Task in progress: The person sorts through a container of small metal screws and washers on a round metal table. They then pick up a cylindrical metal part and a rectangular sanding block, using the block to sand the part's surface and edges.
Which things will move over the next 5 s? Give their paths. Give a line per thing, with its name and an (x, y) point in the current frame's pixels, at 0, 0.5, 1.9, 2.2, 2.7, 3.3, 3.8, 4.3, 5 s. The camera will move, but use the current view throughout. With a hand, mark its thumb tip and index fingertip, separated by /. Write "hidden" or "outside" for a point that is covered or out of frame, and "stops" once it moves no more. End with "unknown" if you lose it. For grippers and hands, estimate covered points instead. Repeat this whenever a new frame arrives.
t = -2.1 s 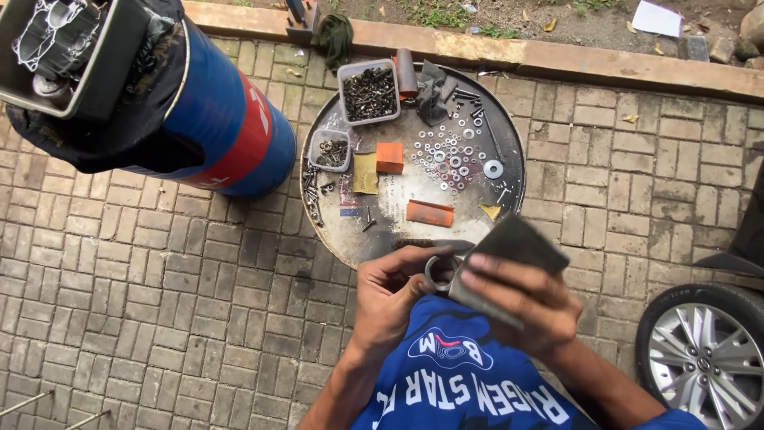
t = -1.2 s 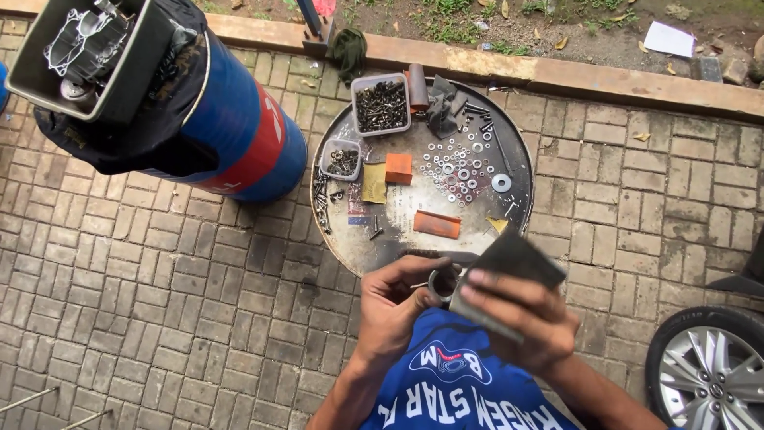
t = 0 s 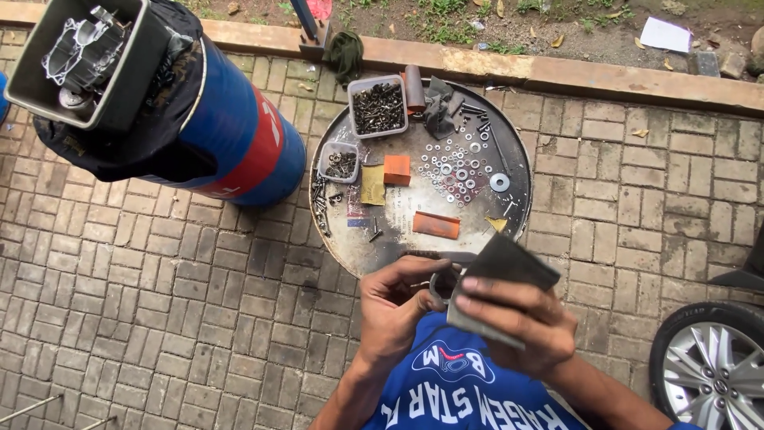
cylindrical metal part: (445, 284) (446, 283) (302, 225) (274, 208) (281, 201) (278, 208) (270, 222) (265, 229) (265, 226)
dark gray sanding pad: (503, 285) (504, 286) (354, 180) (327, 173) (336, 195) (339, 194) (319, 220) (316, 228) (321, 221)
left hand: (432, 300)/(443, 265) (434, 297)/(446, 262) (298, 237)/(305, 212) (269, 217)/(281, 194) (267, 206)/(289, 186) (260, 218)/(287, 194) (248, 229)/(283, 208) (240, 240)/(278, 217) (239, 237)/(278, 213)
right hand: (460, 318)/(465, 305) (464, 323)/(465, 306) (317, 235)/(309, 220) (294, 207)/(281, 201) (294, 214)/(287, 209) (292, 224)/(281, 211) (287, 246)/(267, 228) (272, 258)/(265, 251) (283, 250)/(268, 234)

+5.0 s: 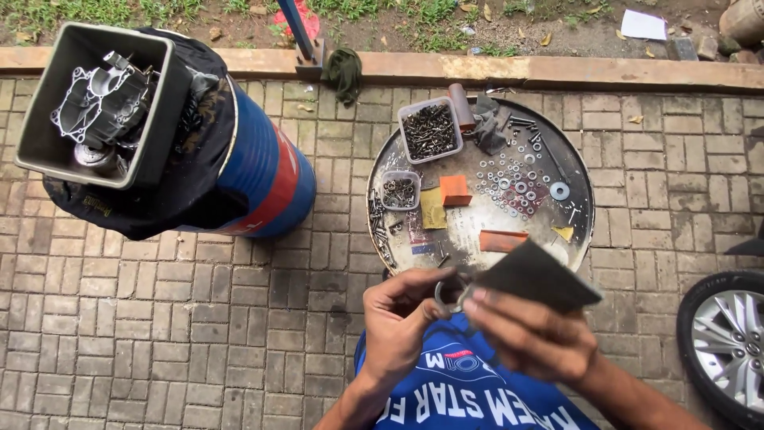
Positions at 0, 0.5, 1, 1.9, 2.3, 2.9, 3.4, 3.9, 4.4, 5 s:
cylindrical metal part: (451, 293) (453, 286) (454, 284) (441, 278) (442, 273) (435, 271) (441, 276) stops
dark gray sanding pad: (535, 283) (539, 255) (534, 265) (519, 231) (503, 238) (495, 248) (508, 257) (508, 262) (516, 253) (506, 276)
left hand: (440, 312)/(448, 273) (444, 304)/(448, 265) (447, 302)/(450, 265) (432, 289)/(441, 248) (432, 283)/(437, 249) (431, 283)/(441, 251) (430, 289)/(446, 257) (432, 296)/(448, 261) (432, 294)/(450, 264) (437, 291)/(451, 257)
right hand: (485, 317)/(471, 303) (486, 288)/(481, 280) (485, 303)/(476, 292) (487, 286)/(486, 268) (462, 288)/(456, 280) (459, 300)/(456, 286) (470, 306)/(458, 300) (473, 315)/(461, 306) (489, 298)/(470, 289) (470, 321)/(457, 315)

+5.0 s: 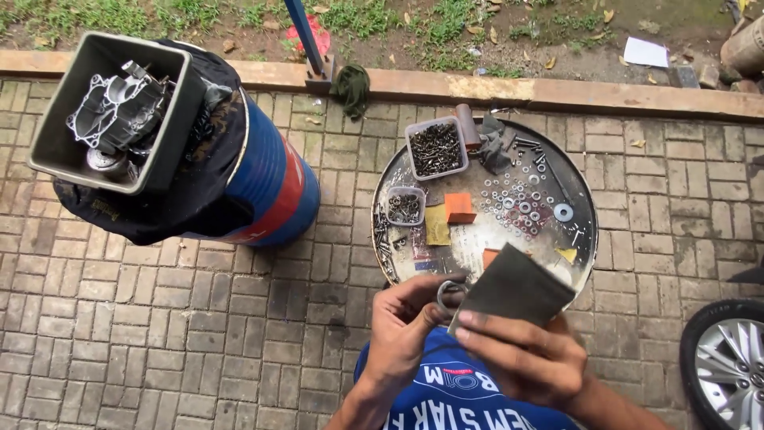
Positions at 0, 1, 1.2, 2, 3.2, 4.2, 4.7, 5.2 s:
cylindrical metal part: (451, 297) (435, 280) (440, 277) (449, 289) (444, 268) (568, 249) (597, 264) (641, 263)
dark gray sanding pad: (512, 297) (525, 256) (504, 256) (520, 254) (487, 280) (649, 257) (687, 263) (702, 253)
left hand: (443, 310)/(457, 277) (428, 290)/(439, 263) (434, 289)/(437, 256) (437, 299)/(447, 270) (444, 280)/(449, 250) (576, 258)/(562, 232) (611, 272)/(588, 244) (657, 273)/(629, 242)
right hand: (475, 342)/(462, 336) (514, 259)/(512, 240) (488, 293)/(474, 277) (496, 296)/(480, 288) (498, 312)/(467, 294) (661, 303)/(626, 267) (709, 333)/(663, 282) (699, 275)/(693, 269)

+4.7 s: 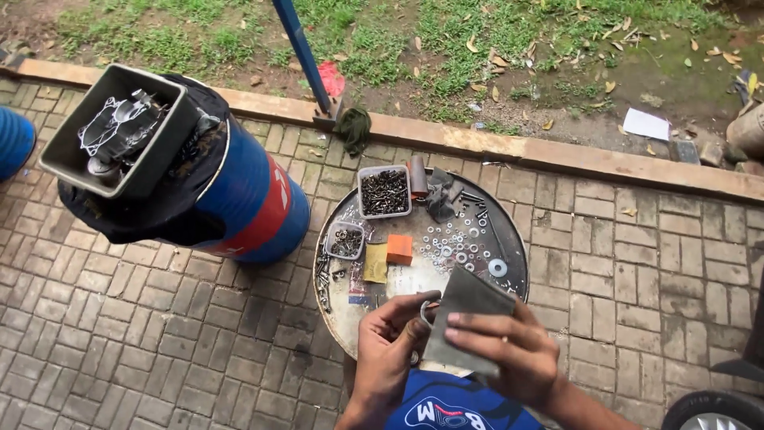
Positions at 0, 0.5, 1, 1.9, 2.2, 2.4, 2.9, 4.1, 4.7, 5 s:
cylindrical metal part: (429, 313) (460, 317) (447, 313) (415, 286) (433, 291) (425, 290) (434, 290) (436, 300) stops
dark gray sanding pad: (470, 320) (507, 315) (504, 293) (467, 284) (486, 288) (475, 278) (474, 257) (464, 256) (469, 249) (462, 255)
left hand: (429, 321)/(433, 295) (461, 328)/(464, 298) (443, 324)/(442, 291) (418, 294)/(411, 272) (437, 301)/(430, 278) (427, 294)/(419, 284) (428, 288)/(427, 288) stops
right hand: (466, 386)/(452, 335) (505, 336)/(494, 328) (482, 335)/(485, 311) (478, 308)/(489, 309) (451, 324)/(450, 306) (449, 351)/(443, 293) (454, 296)/(449, 283) (443, 298)/(443, 287) (443, 287)/(446, 278) (442, 300)/(441, 287)

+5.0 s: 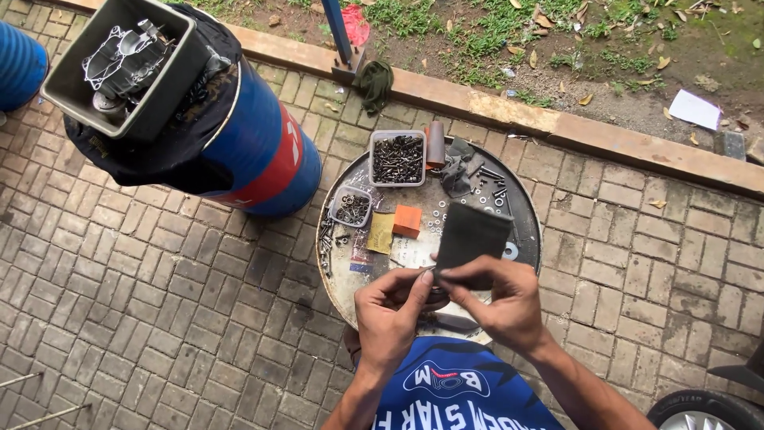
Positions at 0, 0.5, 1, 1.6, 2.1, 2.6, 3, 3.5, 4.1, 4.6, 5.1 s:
cylindrical metal part: (437, 291) (439, 292) (436, 285) (435, 284) (432, 283) (428, 277) (426, 271) (439, 262) hidden hidden hidden
dark gray sanding pad: (473, 244) (474, 246) (480, 231) (485, 237) (478, 244) (487, 230) (477, 252) (481, 266) (429, 263) (409, 270) (378, 289)
left hand: (431, 279)/(436, 275) (434, 278)/(439, 275) (428, 274)/(433, 281) (429, 277)/(433, 280) (429, 273)/(431, 278) (420, 266)/(424, 273) (418, 267)/(425, 254) (415, 263)/(434, 256) (380, 272)/(425, 254) (362, 270)/(411, 254) (339, 266)/(392, 262)
right hand: (444, 289)/(445, 276) (446, 289)/(447, 278) (449, 278)/(452, 265) (452, 273)/(453, 264) (446, 282)/(451, 272) (475, 265)/(472, 232) (500, 248)/(491, 316) (470, 255)/(464, 228) (433, 269)/(430, 225) (418, 282)/(409, 236) (378, 309)/(365, 268)

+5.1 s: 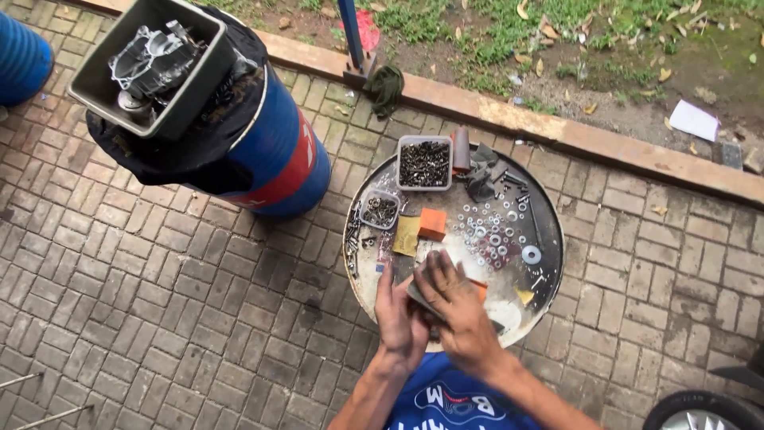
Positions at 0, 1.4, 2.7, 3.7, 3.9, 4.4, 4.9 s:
cylindrical metal part: hidden (406, 263) (414, 248) (412, 252) stops
dark gray sanding pad: (430, 290) (434, 270) (436, 259) (438, 263) (443, 252) (446, 248) (470, 236)
left hand: (390, 267)/(442, 264) (405, 252)/(410, 248) (411, 241)/(417, 234) (414, 243)/(415, 235) (414, 243)/(419, 236) (410, 242)/(416, 234) (407, 245)/(414, 238)
right hand: (427, 309)/(420, 270) (410, 305)/(412, 273) (425, 279)/(421, 258) (422, 285)/(420, 266) (426, 275)/(426, 258) (420, 270)/(424, 255) (444, 257)/(447, 244)

